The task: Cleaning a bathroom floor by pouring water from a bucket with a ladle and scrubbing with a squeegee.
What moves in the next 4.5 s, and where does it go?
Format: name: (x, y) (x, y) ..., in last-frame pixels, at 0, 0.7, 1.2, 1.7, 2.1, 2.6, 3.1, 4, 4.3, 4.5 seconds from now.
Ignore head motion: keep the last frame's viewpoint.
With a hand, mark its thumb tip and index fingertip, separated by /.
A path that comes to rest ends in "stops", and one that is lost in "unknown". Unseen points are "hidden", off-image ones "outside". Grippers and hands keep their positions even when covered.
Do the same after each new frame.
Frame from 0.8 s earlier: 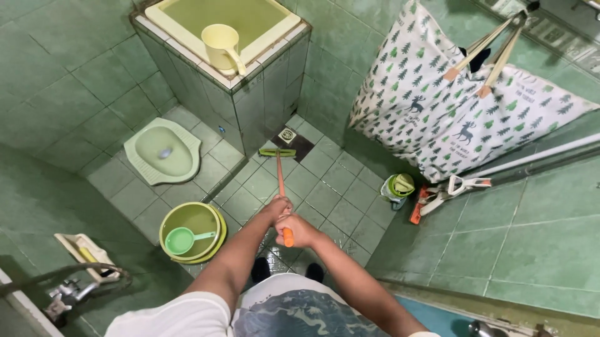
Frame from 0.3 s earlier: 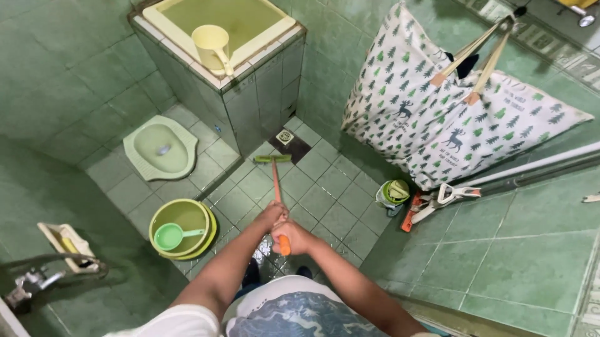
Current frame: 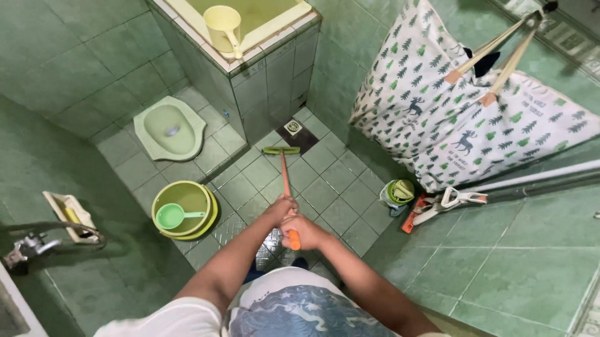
orange-handled green floor squeegee: (286, 184) (293, 190) (294, 195) (293, 193) (289, 189) (284, 187) (286, 188) (279, 182) (271, 180) (272, 175)
left hand: (294, 214)/(293, 213) (307, 211)/(308, 211) (304, 216)/(302, 217) (309, 219)/(308, 220) (304, 216)/(302, 213) (299, 213)/(298, 212) (298, 211)/(298, 211) (286, 221)/(287, 215) (275, 221)/(276, 213) (280, 202)/(277, 205)
right hand: (281, 241)/(293, 237) (296, 244)/(308, 239) (298, 250)/(310, 244) (301, 246)/(312, 240) (292, 246)/(303, 241) (286, 243)/(297, 237) (287, 246)/(297, 241) (269, 245)/(282, 241) (253, 239)/(266, 237) (255, 222)/(267, 224)

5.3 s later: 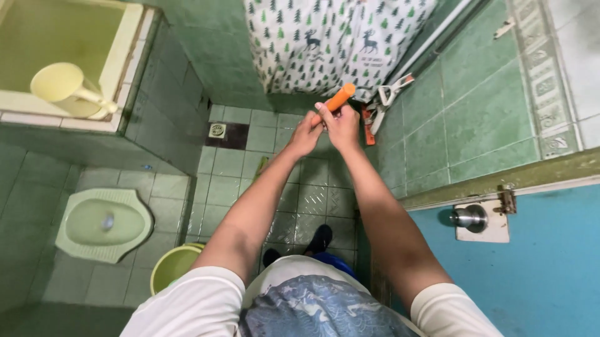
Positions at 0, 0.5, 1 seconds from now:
orange-handled green floor squeegee: (321, 116) (384, 101) (437, 103)
left hand: (322, 125)/(319, 124) (389, 108)/(383, 110) (437, 113)/(431, 113)
right hand: (320, 105)/(325, 107) (392, 84)/(395, 93) (457, 84)/(451, 97)

